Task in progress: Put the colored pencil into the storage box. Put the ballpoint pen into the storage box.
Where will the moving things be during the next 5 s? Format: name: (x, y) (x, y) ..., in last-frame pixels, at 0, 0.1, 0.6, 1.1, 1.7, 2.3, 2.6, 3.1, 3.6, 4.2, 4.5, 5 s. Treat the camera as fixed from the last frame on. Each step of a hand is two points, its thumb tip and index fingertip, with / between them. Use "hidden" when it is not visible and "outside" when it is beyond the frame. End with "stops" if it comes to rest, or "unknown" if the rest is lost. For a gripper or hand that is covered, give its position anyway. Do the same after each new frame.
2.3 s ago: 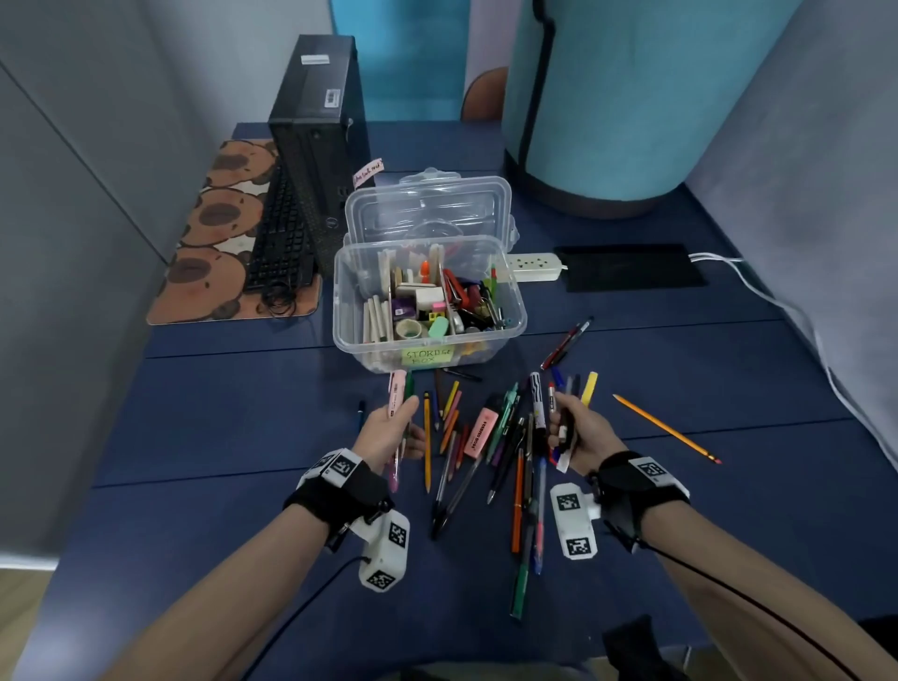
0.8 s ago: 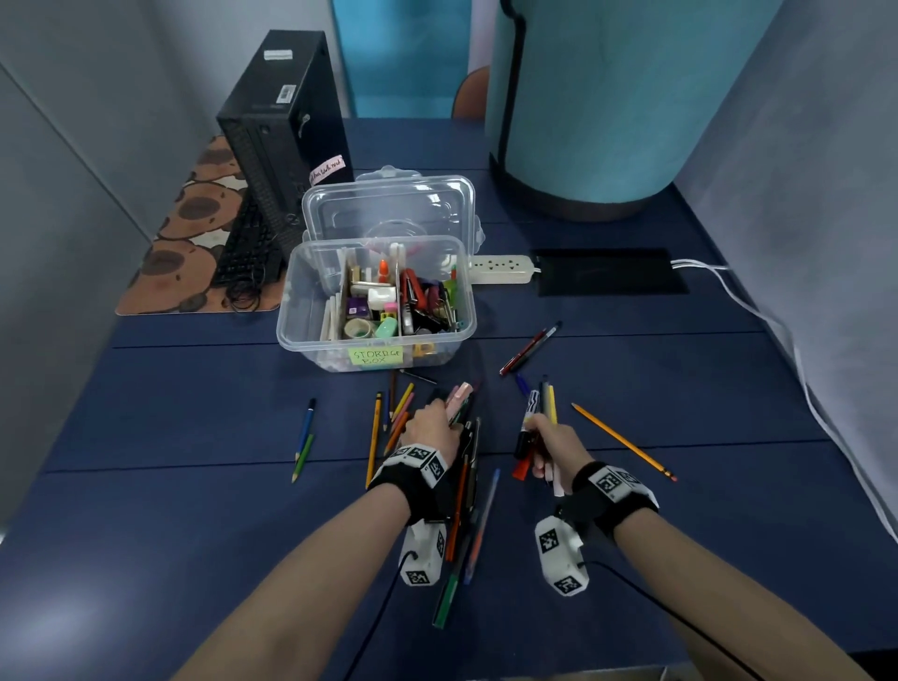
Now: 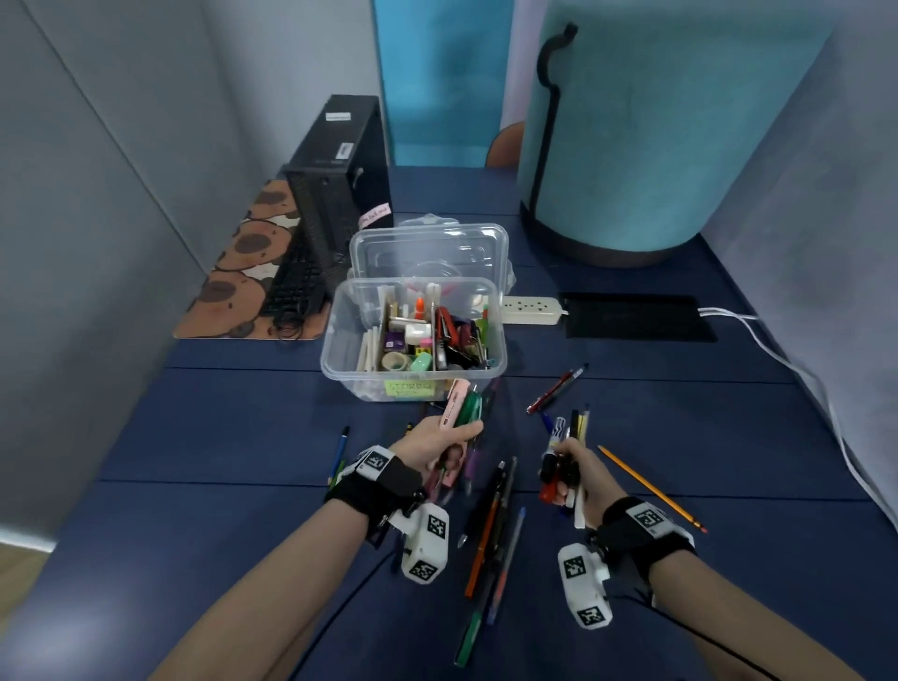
bunch of pink and green pens: (457, 421) (446, 416) (308, 310) (373, 308) (368, 321) (362, 335) (362, 344) hidden hidden hidden hidden hidden
bunch of black, yellow and white markers: (565, 452) (559, 445) (504, 360) (490, 336) (489, 338) (467, 343) (391, 299) (355, 332) (364, 337) (364, 333) (357, 328) (362, 340)
left hand: (481, 426)/(461, 438) (470, 422)/(464, 433) (331, 302)/(348, 317) (373, 328)/(365, 332) (373, 324)/(373, 328) (368, 307)/(380, 320) (329, 330)/(322, 327) (337, 344)/(339, 338) (334, 342)/(340, 339) (333, 344)/(339, 339) (336, 344)/(341, 342) (432, 363)/(440, 352)
right hand: (553, 448)/(550, 459) (544, 441)/(543, 449) (492, 350)/(472, 360) (474, 322)/(454, 327) (471, 323)/(451, 330) (444, 331)/(431, 340) (371, 289)/(358, 299) (342, 329)/(337, 322) (345, 342)/(379, 322) (335, 351)/(355, 336) (342, 323)/(345, 327) (510, 328)/(499, 336)

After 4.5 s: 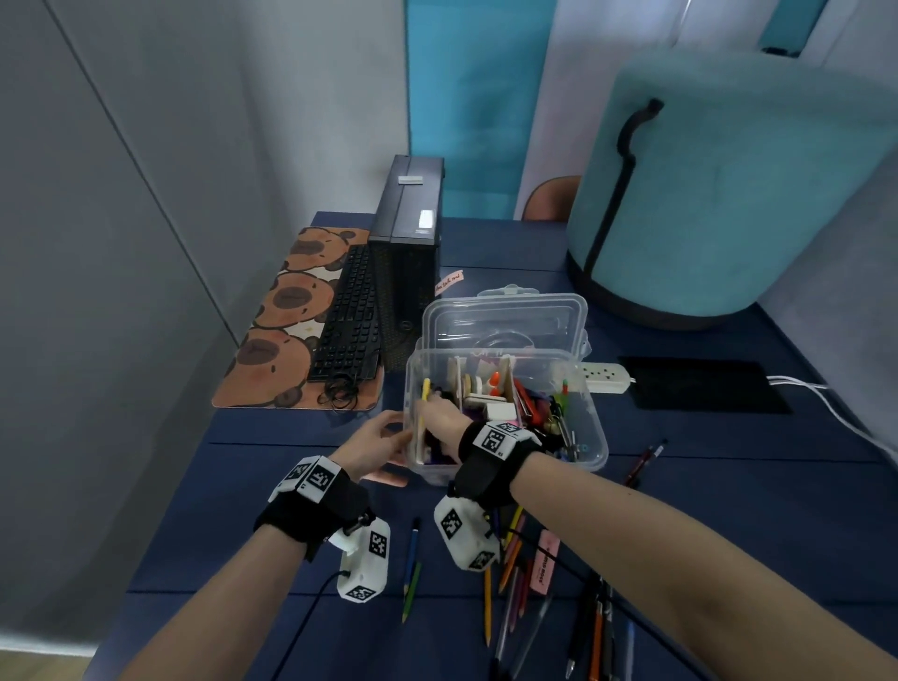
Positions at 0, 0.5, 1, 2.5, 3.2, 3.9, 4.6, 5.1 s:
bunch of blue and red ballpoint pens: (645, 462) (645, 462) (645, 462) (691, 545) (778, 512) (720, 612) (618, 592) (668, 591)
bunch of black and green ballpoint pens: (582, 622) (582, 622) (582, 622) (615, 543) (624, 564) (612, 564) (585, 540) (599, 622)
left hand: (414, 428)/(415, 423) (545, 464)/(549, 448) (576, 542)/(571, 545) (602, 544)/(581, 531) (633, 573)/(596, 554) (622, 577)/(581, 559) (583, 549)/(562, 554) (597, 635)/(582, 632)
right hand: (421, 404)/(417, 405) (620, 417)/(607, 426) (657, 488)/(673, 506) (667, 583)/(689, 587) (730, 495)/(737, 502) (681, 573)/(680, 594) (600, 620)/(617, 623) (654, 568)/(658, 588)

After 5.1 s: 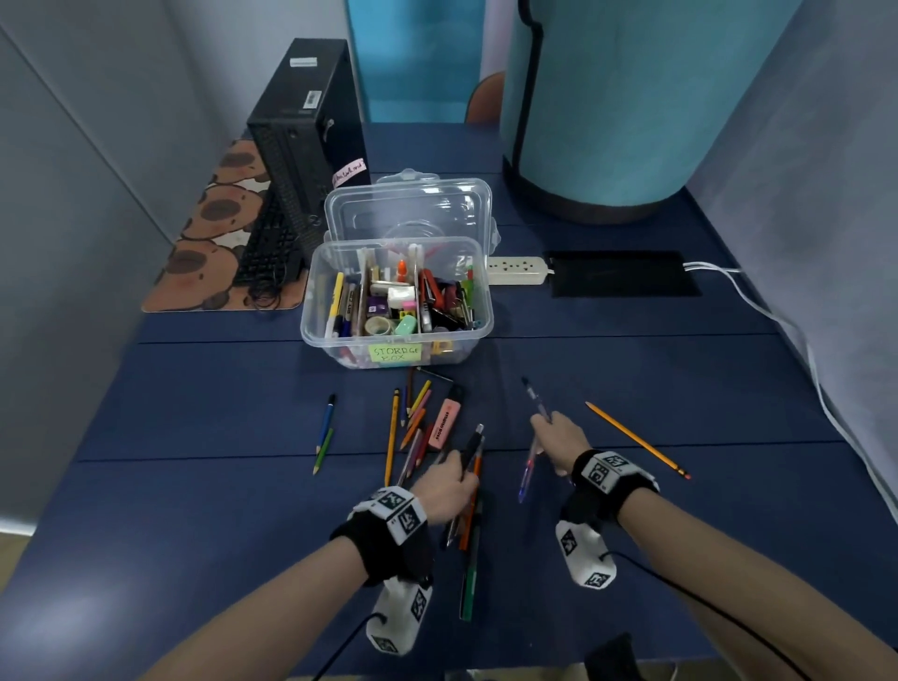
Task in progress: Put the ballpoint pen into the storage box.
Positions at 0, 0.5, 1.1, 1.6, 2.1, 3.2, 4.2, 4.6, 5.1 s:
bunch of blue and red ballpoint pens: (539, 435) (564, 425) (571, 428) (555, 416) (480, 447) (516, 436) (502, 437) (542, 378) (494, 286)
bunch of black and green ballpoint pens: (469, 456) (494, 503) (501, 484) (414, 407) (363, 425) (343, 436) (374, 440) (331, 378) (323, 247)
left hand: (473, 470)/(465, 472) (490, 531)/(470, 515) (490, 499)/(474, 487) (422, 395)/(421, 402) (383, 437)/(358, 454) (353, 436)/(350, 452) (384, 451)/(372, 469) (365, 359)/(366, 376) (330, 265)/(340, 265)
right hand: (535, 421)/(538, 438) (551, 422)/(547, 430) (556, 415)/(550, 419) (533, 391)/(531, 411) (463, 477)/(484, 478) (497, 423)/(494, 435) (473, 434)/(479, 438) (519, 354)/(515, 364) (469, 254)/(468, 265)

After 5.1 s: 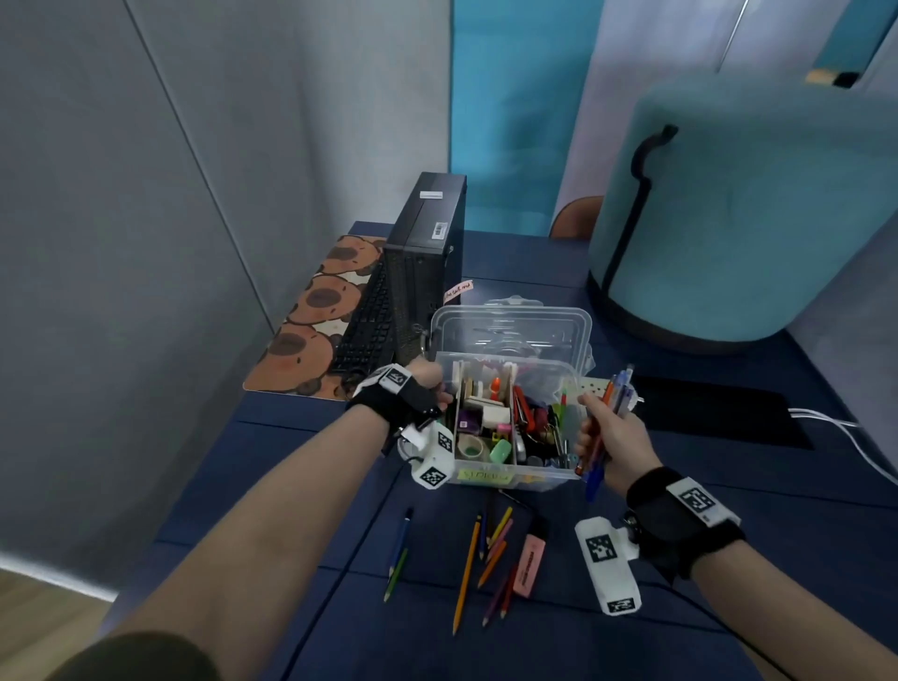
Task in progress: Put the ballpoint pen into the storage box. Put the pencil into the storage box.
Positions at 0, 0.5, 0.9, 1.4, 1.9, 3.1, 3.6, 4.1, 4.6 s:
bunch of blue and red ballpoint pens: (605, 430) (583, 417) (575, 420) (568, 427) (507, 412) (425, 419) stops
bunch of black and green ballpoint pens: (431, 362) (447, 389) (444, 395) (446, 402) (440, 430) stops
pink highlighter: (529, 562) (529, 562) (529, 562) (529, 562) (529, 562) (529, 562) (529, 562) (538, 555) (531, 539)
left hand: (434, 381)/(443, 381) (448, 418)/(436, 413) (447, 410)/(446, 412) (452, 417)/(451, 431) (405, 378)/(409, 375) (408, 420)/(412, 411) (385, 474)/(383, 488) (416, 552)/(392, 528) (499, 537)/(505, 509)
right hand: (583, 395)/(582, 408) (560, 388)/(560, 400) (554, 389)/(551, 400) (544, 397)/(544, 407) (483, 389)/(474, 392) (422, 403)/(422, 405) (479, 520)/(474, 531) (532, 561)/(556, 564) (542, 544)/(548, 543)

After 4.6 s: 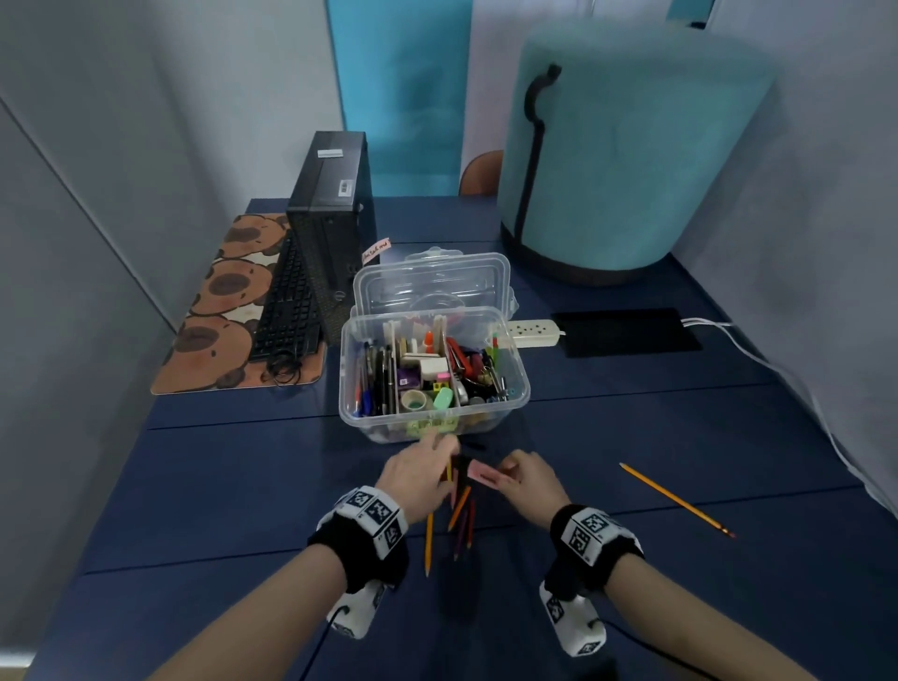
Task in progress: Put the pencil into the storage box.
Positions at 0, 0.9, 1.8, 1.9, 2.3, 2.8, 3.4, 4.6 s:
pink highlighter: (484, 473) (388, 341) (376, 356) stops
long yellow pencil: (429, 541) (429, 541) (437, 507) (476, 484) (662, 475) (558, 493) (520, 490) (402, 371)
long yellow pencil: (676, 500) (676, 500) (676, 500) (676, 500) (670, 493) (555, 482) (516, 493) (398, 373)
left hand: (454, 476)/(456, 449) (392, 349)/(377, 346) (379, 485)/(359, 489) (380, 485)/(359, 490) (394, 476)/(377, 482) (382, 482)/(364, 493) (374, 498)/(354, 520) (370, 512)/(354, 504)
right hand: (494, 474)/(500, 473) (497, 465)/(491, 475) (428, 492)/(444, 505) (468, 472)/(473, 489) (657, 499)/(673, 488) (552, 495)/(558, 485) (497, 508)/(513, 520) (395, 374)/(386, 372)

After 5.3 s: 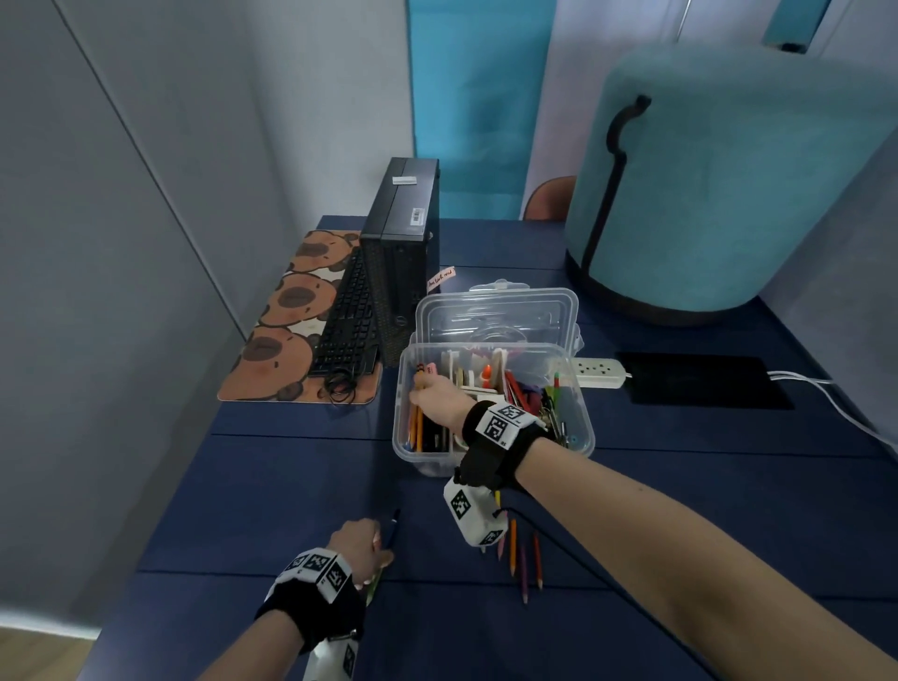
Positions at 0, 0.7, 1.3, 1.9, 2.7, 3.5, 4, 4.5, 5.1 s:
blue and green colored pencils: (384, 548) (445, 535) (445, 521) (461, 502) (439, 512) (478, 502) (513, 485) (506, 497) (471, 516)
bunch of short yellow, orange and red colored pencils: (516, 545) (516, 545) (511, 531) (506, 522) (511, 524) (560, 551) (594, 526) (591, 532) (569, 545)
left hand: (388, 554)/(377, 553) (448, 532)/(452, 534) (457, 520)/(459, 524) (470, 516)/(448, 509) (447, 518)/(440, 536) (477, 518)/(470, 515) (493, 492)/(518, 468) (503, 512)/(496, 491) (477, 506)/(487, 514)
right hand: (412, 397)/(411, 392) (509, 568)/(552, 541) (532, 563)/(542, 529) (491, 514)/(516, 528) (505, 542)/(522, 529) (539, 528)/(542, 551) (578, 517)/(591, 533) (569, 521)/(575, 534) (539, 519)/(550, 524)

